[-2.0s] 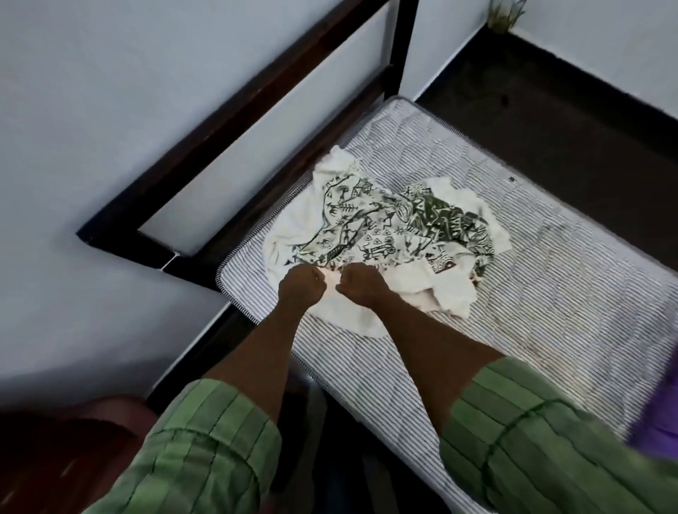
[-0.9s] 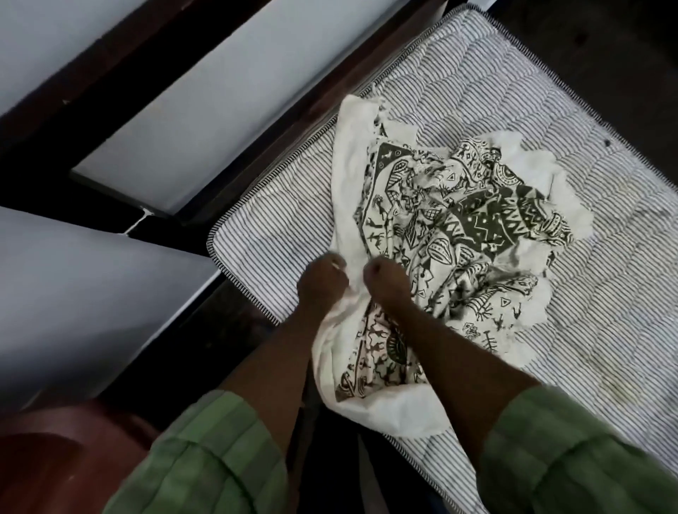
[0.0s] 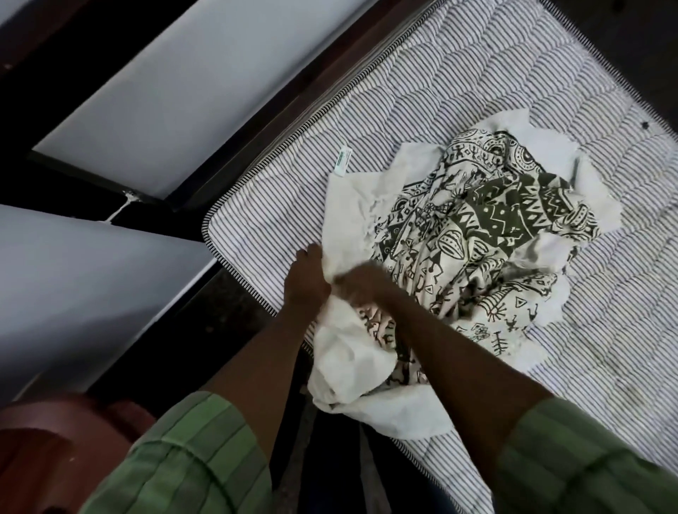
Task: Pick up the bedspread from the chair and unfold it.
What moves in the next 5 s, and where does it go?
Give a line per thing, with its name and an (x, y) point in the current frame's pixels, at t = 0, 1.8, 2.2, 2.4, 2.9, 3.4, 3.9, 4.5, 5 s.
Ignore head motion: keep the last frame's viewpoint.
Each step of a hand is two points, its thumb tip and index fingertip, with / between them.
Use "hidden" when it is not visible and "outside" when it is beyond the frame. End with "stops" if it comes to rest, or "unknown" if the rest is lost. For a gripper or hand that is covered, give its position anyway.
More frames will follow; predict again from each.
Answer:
white bedspread with dark green tribal print: (456, 260) (458, 241) (468, 227) (461, 228) (454, 206) (458, 209) (442, 220) (427, 224) (419, 230)
left hand: (324, 285)/(319, 259) (368, 195)/(366, 190) (367, 158)/(355, 158) (391, 181)/(355, 140) (332, 209)/(314, 201) (356, 311)/(364, 289) (279, 286)/(284, 278) (266, 285)/(273, 283) (233, 290)/(237, 285)
right hand: (346, 285)/(351, 293) (425, 134)/(439, 119) (385, 169)/(387, 172) (409, 88)/(406, 83) (361, 262)/(384, 270) (381, 287)/(372, 266) (332, 318)/(344, 314) (314, 304)/(331, 301) (377, 308)/(388, 303)

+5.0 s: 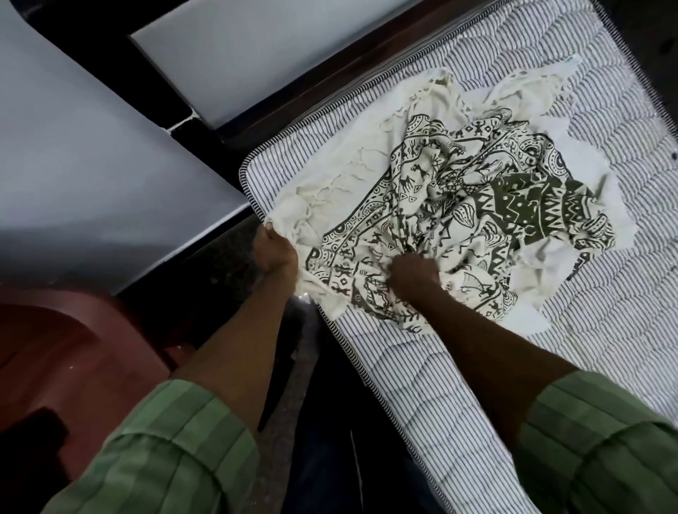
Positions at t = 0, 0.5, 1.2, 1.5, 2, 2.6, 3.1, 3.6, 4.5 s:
white bedspread with dark green tribal print: (450, 207) (464, 233) (436, 245) (449, 222) (445, 198) (420, 189) (426, 202) (424, 202) (431, 207)
left hand: (265, 229)/(266, 227) (282, 213)/(287, 225) (268, 224)/(275, 200) (263, 204)/(256, 209) (289, 202)/(255, 188) (222, 181)/(192, 168) (258, 216)/(270, 230) (232, 217)/(236, 226) (273, 243)/(248, 217)
right hand: (393, 276)/(403, 274) (397, 325)/(402, 325) (396, 142)/(401, 144) (359, 177)/(364, 151) (304, 192)/(292, 130) (288, 161)/(292, 149) (314, 239)/(324, 238) (335, 191)/(330, 202) (362, 232)/(364, 238)

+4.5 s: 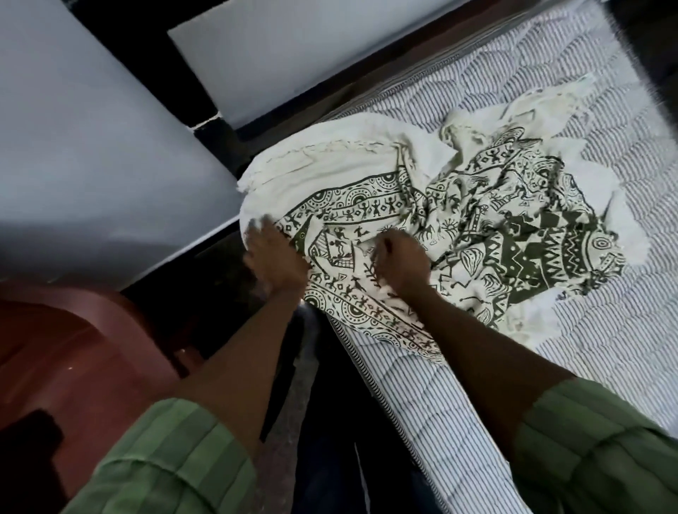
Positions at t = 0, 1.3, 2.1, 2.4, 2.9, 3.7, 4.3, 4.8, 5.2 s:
white bedspread with dark green tribal print: (450, 217) (454, 220) (473, 187) (461, 200) (471, 198) (479, 210) (479, 220) (461, 220) (474, 216)
left hand: (287, 247)/(263, 220) (418, 104)/(419, 69) (474, 81)/(476, 34) (477, 128)/(491, 112) (460, 136)/(461, 136) (519, 140)/(512, 137) (531, 218)/(572, 196) (506, 199)/(525, 199) (543, 148)/(553, 136)
right hand: (378, 240)/(380, 245) (507, 198)/(508, 205) (549, 52)/(580, 26) (510, 149)/(545, 140) (598, 93)/(616, 89) (547, 197)/(570, 196) (543, 211)/(531, 222) (540, 244)/(533, 252) (629, 226)/(623, 238)

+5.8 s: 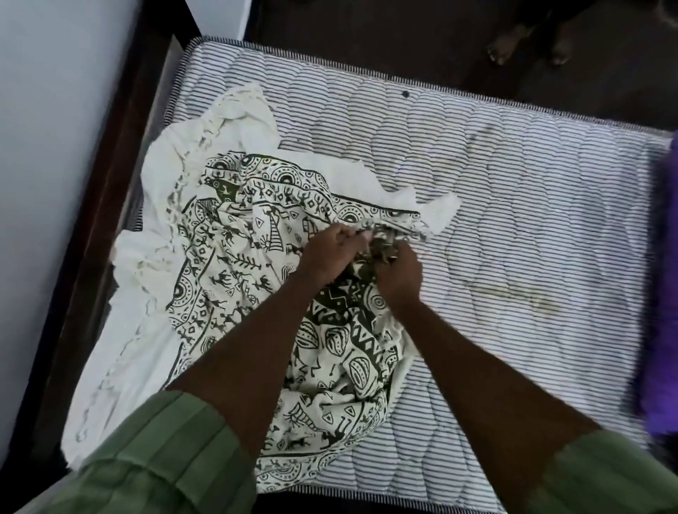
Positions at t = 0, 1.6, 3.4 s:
white bedspread with dark green tribal print: (260, 286) (290, 304) (290, 330)
left hand: (369, 238)/(357, 240) (403, 259)/(393, 262) (269, 344)/(275, 345)
right hand: (374, 264)/(381, 254) (486, 296)/(475, 314) (441, 395)/(435, 405)

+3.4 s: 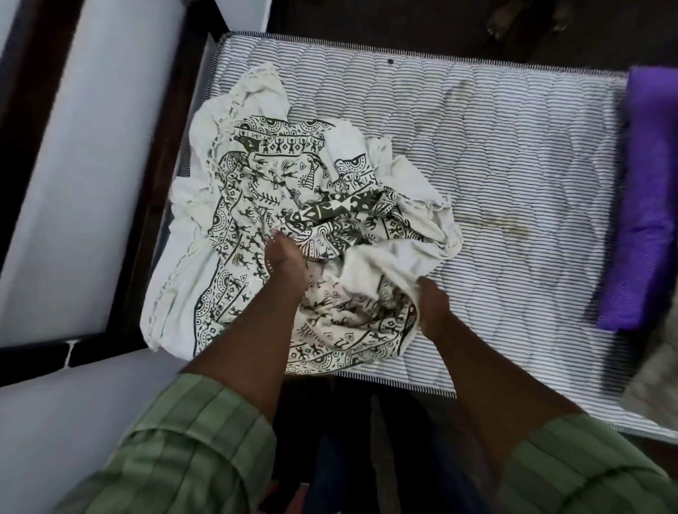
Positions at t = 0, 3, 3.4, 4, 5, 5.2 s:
white bedspread with dark green tribal print: (291, 228) (349, 282) (334, 294) (327, 322) (407, 383) (426, 400)
left hand: (277, 235)/(283, 245) (499, 346)/(487, 361) (505, 361)/(489, 381) (399, 384)/(397, 385) (531, 453)/(551, 455) (532, 457)/(558, 474)

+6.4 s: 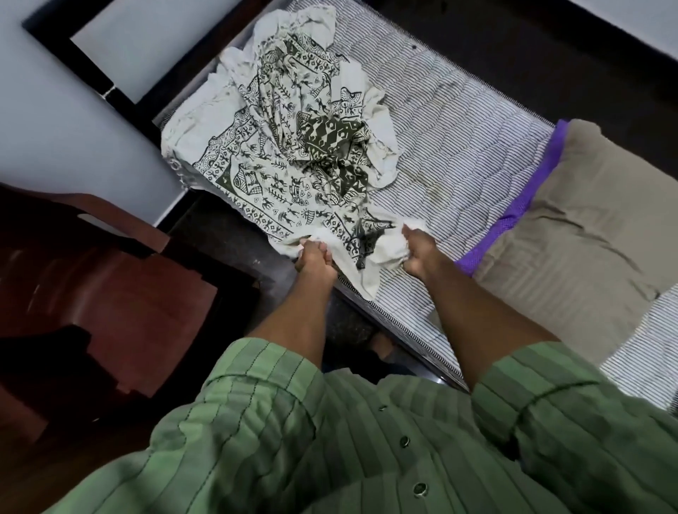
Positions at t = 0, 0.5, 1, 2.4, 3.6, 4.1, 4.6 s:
white bedspread with dark green tribal print: (297, 143) (308, 155) (317, 150) (346, 134) (333, 150) (330, 153) (328, 156)
left hand: (311, 240)/(320, 241) (397, 254)/(395, 214) (432, 232)/(440, 226) (406, 169)/(406, 176) (322, 173)/(324, 171) (332, 172)/(335, 176) (305, 159)/(308, 161)
right hand: (399, 232)/(393, 237) (432, 258)/(417, 261) (446, 206)/(423, 217) (460, 190)/(464, 189) (427, 216)/(432, 218) (387, 200)/(391, 195) (462, 211)/(475, 209)

